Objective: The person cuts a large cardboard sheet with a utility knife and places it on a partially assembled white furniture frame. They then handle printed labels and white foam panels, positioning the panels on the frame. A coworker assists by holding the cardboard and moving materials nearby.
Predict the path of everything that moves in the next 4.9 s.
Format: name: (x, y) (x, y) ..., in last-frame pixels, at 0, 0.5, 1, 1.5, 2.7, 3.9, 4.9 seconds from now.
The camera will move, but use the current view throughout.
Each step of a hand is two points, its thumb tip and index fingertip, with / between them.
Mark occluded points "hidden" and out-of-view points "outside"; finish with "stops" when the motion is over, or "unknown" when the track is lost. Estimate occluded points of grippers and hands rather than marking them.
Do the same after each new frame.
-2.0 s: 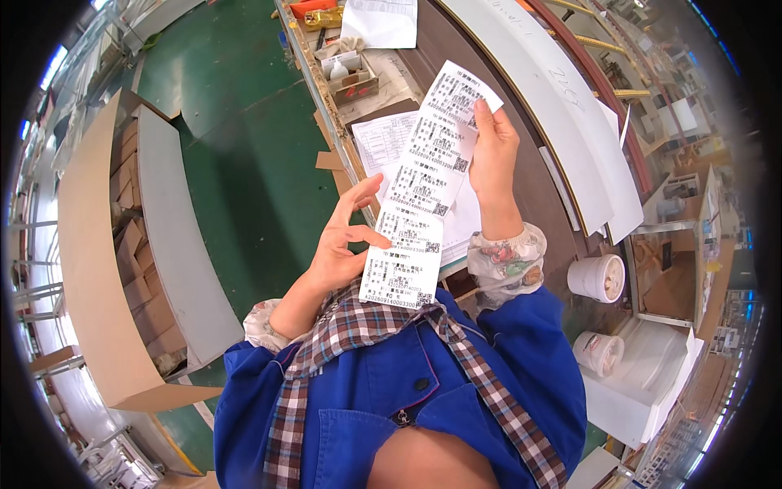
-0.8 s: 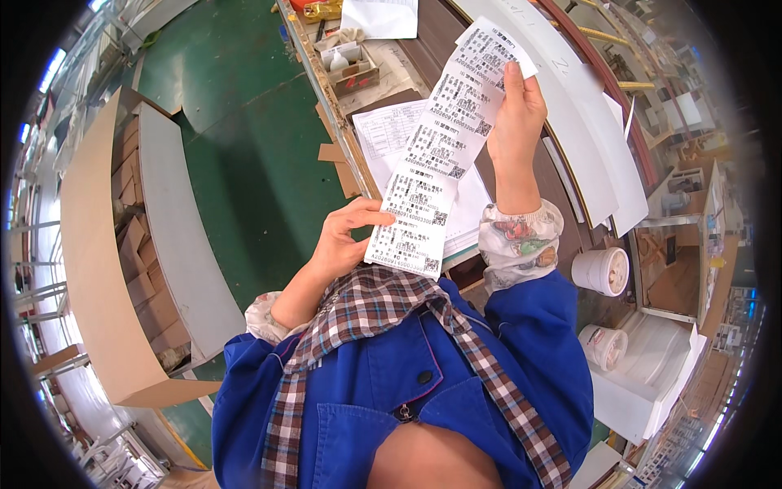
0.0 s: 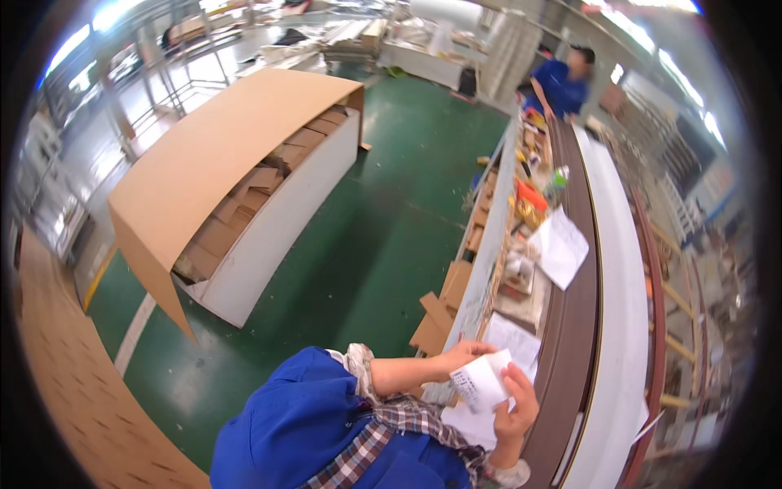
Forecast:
long printed label strip: (483, 380) (494, 379) (479, 375) (473, 376) (466, 390) stops
left hand: (490, 365)/(501, 354) (466, 393)/(492, 370) (465, 381)/(487, 360) (470, 364)/(478, 352) (455, 366)/(468, 358) (466, 407)/(467, 398) (464, 399)/(454, 400)
right hand: (502, 393)/(507, 379) (507, 373)/(520, 352) (495, 383)/(498, 359) (477, 387)/(486, 369) (465, 390)/(467, 370) (472, 402)/(474, 383) (464, 398)/(454, 401)

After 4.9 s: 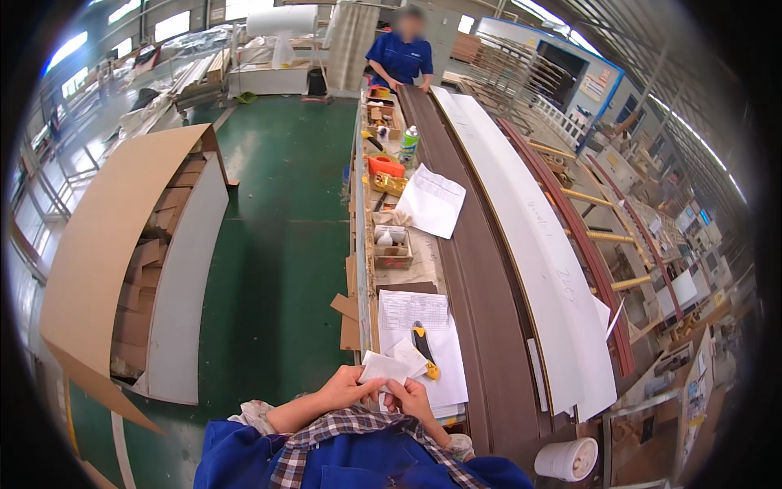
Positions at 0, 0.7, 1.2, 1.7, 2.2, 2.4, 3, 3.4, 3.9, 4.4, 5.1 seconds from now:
long printed label strip: (384, 372) (392, 368) (404, 237) (397, 234) (397, 231) (398, 234) (395, 234) (392, 235) (392, 235) hidden hidden
left hand: (384, 383)/(379, 387) (385, 376)/(383, 372) (399, 243)/(398, 241) (384, 243)/(387, 241) (382, 243)/(382, 243) (383, 243)/(382, 244) (380, 250)/(380, 249) (389, 355)/(414, 333) (391, 349)/(399, 345) (398, 326)/(407, 317) (403, 332)/(409, 317)
right hand: (390, 382)/(383, 388) (392, 384)/(390, 383) (417, 377)/(411, 373) (413, 383)/(410, 378) (413, 383)/(411, 379) (413, 385)/(410, 381) (412, 381)/(409, 378) (405, 377)/(425, 351) (413, 375)/(432, 352) (418, 372)/(430, 352) (426, 361)/(432, 355)

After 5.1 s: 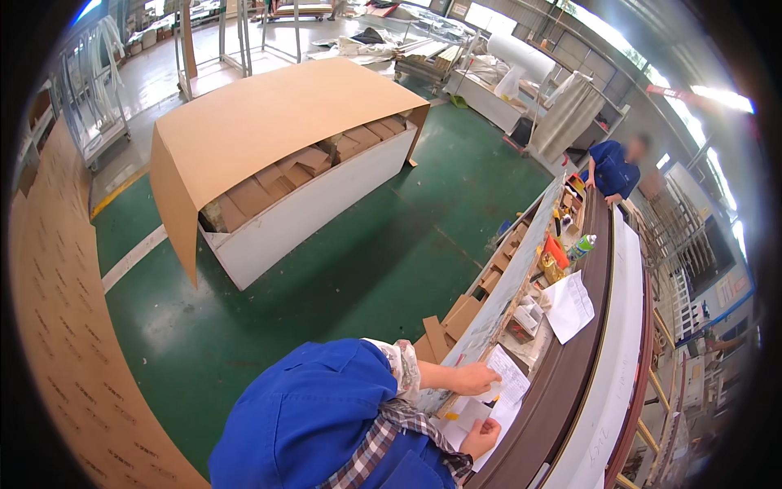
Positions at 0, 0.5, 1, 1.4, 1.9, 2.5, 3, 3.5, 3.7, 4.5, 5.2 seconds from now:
short printed label strip: (475, 414) (502, 425) (498, 421) (496, 422) (497, 421) (499, 421) (501, 418) (501, 409) (503, 409) (490, 409) (522, 326)
printed strip of four labels: (489, 392) (483, 379) (485, 384) (485, 384) (485, 384) (485, 384) (485, 384) (485, 384) (485, 384) (485, 384) (474, 385)
left hand: (485, 387)/(498, 380) (482, 392)/(496, 381) (483, 423)/(495, 405) (480, 419)/(493, 411) (479, 429)/(493, 422) (478, 426)/(489, 422) (484, 418)/(489, 416) (504, 380)/(500, 381) (505, 378)/(503, 379) (469, 422)/(476, 419) (462, 410)/(488, 386)
right hand: (478, 421)/(485, 420) (505, 431)/(517, 427) (494, 428)/(509, 428) (488, 428)/(513, 430) (497, 431)/(502, 426) (491, 426)/(489, 418) (498, 424)/(501, 415) (488, 435)/(494, 415) (485, 430)/(492, 415) (484, 414)/(498, 407) (525, 333)/(525, 329)

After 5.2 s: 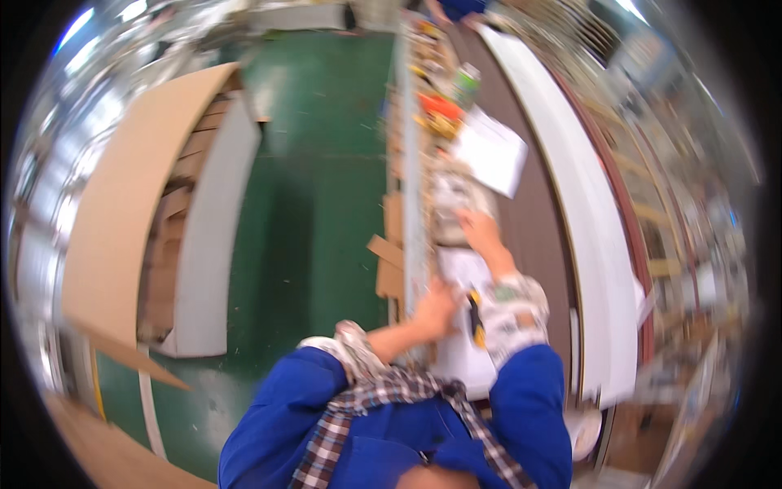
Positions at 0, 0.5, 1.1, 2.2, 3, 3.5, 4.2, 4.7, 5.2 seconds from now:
printed strip of four labels: (450, 300) (459, 287) (454, 295) (454, 328) (458, 311) (457, 307) (450, 320) (448, 319) (449, 310)
left hand: (457, 329)/(464, 292) (459, 313)/(466, 297) (451, 319)/(456, 304) (443, 325)/(445, 319) (449, 288)/(459, 291) (438, 268)/(460, 275) (439, 266)/(451, 272) (439, 278)/(446, 266) (436, 267)/(436, 237)
right hand: (463, 216)/(461, 211) (466, 209)/(463, 203) (469, 220)/(480, 208) (456, 334)/(466, 321) (449, 350)/(501, 318) (442, 346)/(495, 313) (456, 347)/(459, 337) stops

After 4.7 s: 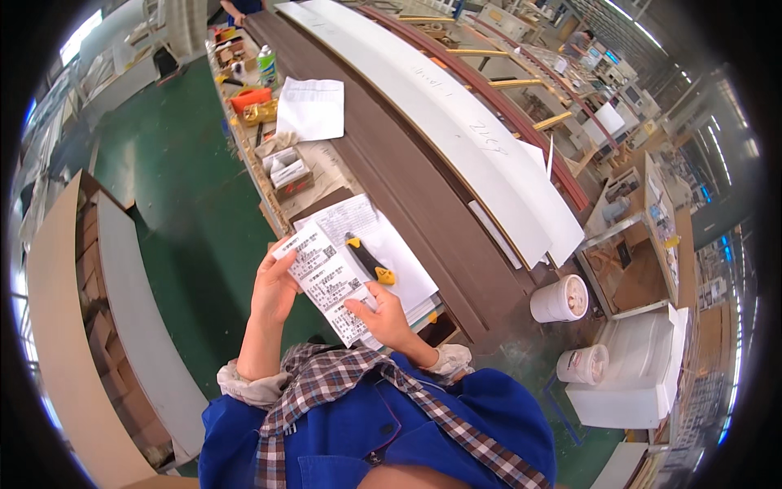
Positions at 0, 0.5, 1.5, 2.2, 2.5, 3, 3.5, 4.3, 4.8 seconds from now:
printed strip of four labels: (328, 281) (329, 272) (338, 264) stops
creased white paper sheet: (310, 110) (310, 110) (310, 110) (310, 110) (310, 110) (310, 110) (312, 110) (323, 89) (287, 152)
left hand: (290, 252)/(294, 237) (291, 243)/(275, 217) (301, 225)/(296, 201) (304, 224)/(300, 202) (311, 234)/(314, 215) (331, 241)/(326, 224) (321, 163)/(315, 147) (314, 124)/(314, 112) (263, 166)/(268, 171)
right hand: (348, 303)/(347, 290) (351, 303)/(353, 292) (367, 297)/(363, 291) (373, 296)/(376, 285) (416, 290)/(432, 266) (451, 309)/(470, 273) (452, 315)/(471, 274) (464, 311)/(482, 266) (495, 302)/(502, 256)

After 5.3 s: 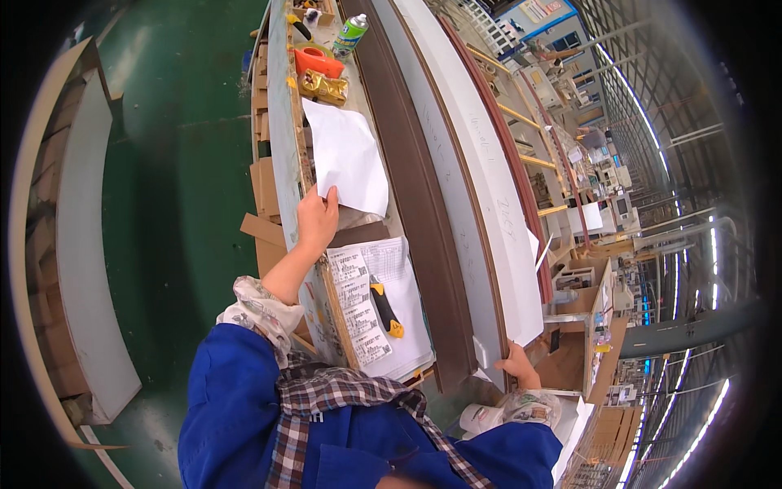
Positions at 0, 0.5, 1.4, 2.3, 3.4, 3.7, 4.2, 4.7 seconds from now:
long dark brown board: (440, 153) (444, 171) (403, 177) stops
left hand: (334, 190)/(329, 193) (337, 192)/(329, 193) (326, 183)/(302, 163) (321, 190)/(312, 174) (324, 181)/(314, 161) (365, 235)/(349, 208) (522, 331)/(529, 312) (503, 317)/(496, 299)
right hand: (498, 364)/(496, 340) (492, 369)/(497, 338) (433, 368)/(463, 343) (428, 366)/(458, 343) (475, 329)/(495, 325) (489, 379)/(505, 370) (499, 399)/(508, 390) (527, 374)/(531, 367)

